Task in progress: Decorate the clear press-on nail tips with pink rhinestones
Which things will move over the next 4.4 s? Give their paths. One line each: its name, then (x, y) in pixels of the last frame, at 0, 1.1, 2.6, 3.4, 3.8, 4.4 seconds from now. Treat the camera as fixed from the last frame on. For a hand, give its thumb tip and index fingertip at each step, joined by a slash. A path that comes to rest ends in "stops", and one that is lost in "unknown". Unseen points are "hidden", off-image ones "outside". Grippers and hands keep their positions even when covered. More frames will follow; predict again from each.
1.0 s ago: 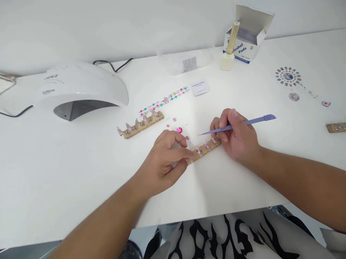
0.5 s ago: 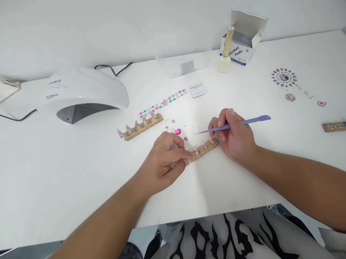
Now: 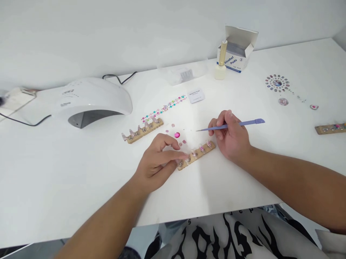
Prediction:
purple tweezers: (231, 125) (241, 112) stops
left hand: (174, 156)/(190, 160) (206, 142)/(213, 147) (175, 141)/(165, 129) (176, 136)/(170, 131) (182, 138)/(177, 126) (181, 137)/(180, 131)
right hand: (234, 106)/(220, 129) (241, 92)/(228, 112) (241, 95)/(229, 113) (243, 93)/(230, 112) (245, 93)/(230, 112) (241, 95)/(229, 113)

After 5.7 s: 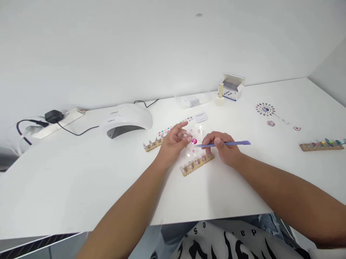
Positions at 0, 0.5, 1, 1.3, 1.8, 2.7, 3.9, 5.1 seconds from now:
purple tweezers: (223, 144) (229, 157) (228, 163) (226, 163) (227, 162) (228, 160) (226, 160) (224, 160)
clear sheet of pink rhinestones: (194, 141) (194, 155) (196, 166) (198, 167) (198, 169) (198, 171) (199, 172) (182, 152)
left hand: (190, 138)/(188, 124) (190, 154)/(189, 146) (192, 159)/(194, 160) (190, 160)/(197, 161) (191, 162)/(196, 164) (192, 163)/(200, 162) (194, 162)/(200, 159) (169, 157)/(168, 159)
right hand: (215, 139)/(205, 147) (229, 155)/(209, 157) (231, 165)/(210, 168) (229, 165)/(210, 172) (229, 160)/(212, 172) (231, 158)/(215, 172) (230, 154)/(213, 166) (216, 153)/(216, 164)

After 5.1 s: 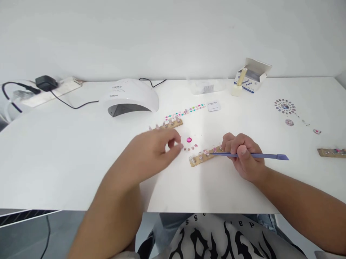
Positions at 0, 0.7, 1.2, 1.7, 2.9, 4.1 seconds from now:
purple tweezers: (249, 155) (238, 155) (235, 152) (233, 149) (233, 146) (231, 145)
left hand: (179, 144)/(178, 146) (196, 161)/(193, 163) (198, 162)/(196, 162) (198, 161)/(197, 161) (198, 160)/(198, 160) (191, 158)/(196, 153)
right hand: (241, 146)/(236, 158) (221, 152)/(225, 161) (215, 148)/(224, 161) (210, 145)/(222, 159) (211, 141)/(222, 157) (210, 140)/(224, 156)

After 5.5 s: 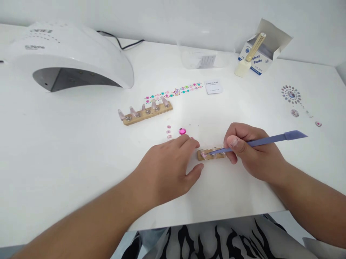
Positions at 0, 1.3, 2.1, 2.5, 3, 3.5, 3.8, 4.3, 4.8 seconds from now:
purple tweezers: (255, 142) (254, 142) (257, 149) (262, 157) (256, 145) (256, 146) (258, 151) (262, 157) (262, 153)
left hand: (196, 162)/(195, 150) (196, 162)/(194, 154) (197, 157)/(193, 158) (197, 156)/(193, 158) (197, 156)/(193, 157) (197, 157)/(193, 158) (198, 157)/(193, 158) (198, 156)/(193, 158) (198, 155)/(196, 156)
right hand: (223, 136)/(233, 154) (222, 135)/(232, 154) (223, 141)/(231, 159) (229, 149)/(236, 165) (226, 137)/(232, 154) (222, 138)/(230, 156) (223, 143)/(231, 160) (228, 150)/(234, 164) (227, 144)/(234, 160)

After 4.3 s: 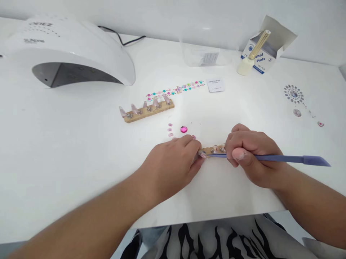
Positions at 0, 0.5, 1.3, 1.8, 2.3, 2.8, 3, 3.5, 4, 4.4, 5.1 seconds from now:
purple tweezers: (265, 158) (265, 154) (266, 152) (269, 174) (275, 181) (265, 178) (264, 182) (273, 189) (277, 148) (274, 148) (272, 155)
left hand: (199, 155)/(194, 156) (199, 154)/(197, 155) (202, 152)/(200, 156) (200, 153)/(201, 156) (200, 153)/(201, 156) (200, 152)/(202, 155) (200, 153)/(202, 156) (201, 152)/(202, 154) (203, 152)/(200, 153) (201, 151)/(200, 156) (202, 151)/(199, 157)
right hand: (231, 150)/(235, 164) (229, 143)/(235, 160) (229, 143)/(236, 158) (235, 172)/(239, 174) (240, 185)/(242, 175) (229, 176)/(235, 175) (230, 178)/(233, 179) (237, 187)/(239, 184) (260, 137)/(250, 154) (247, 140)/(243, 154) (238, 140)/(235, 158)

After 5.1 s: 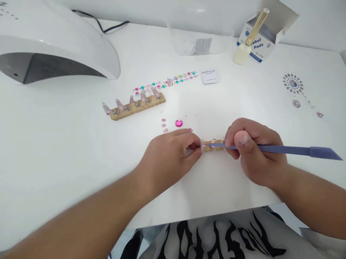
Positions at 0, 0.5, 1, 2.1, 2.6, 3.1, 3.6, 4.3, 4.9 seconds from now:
purple tweezers: (272, 149) (269, 159) (263, 183) (260, 182) (260, 182) (259, 182) (262, 185) (261, 184) (259, 191)
right hand: (234, 134)/(232, 154) (233, 146)/(231, 162) (231, 177)/(233, 176) (230, 177)/(232, 176) (229, 177)/(233, 177) (230, 177)/(232, 176) (228, 183)/(232, 177) (230, 180)/(231, 179) (227, 187)/(229, 185)

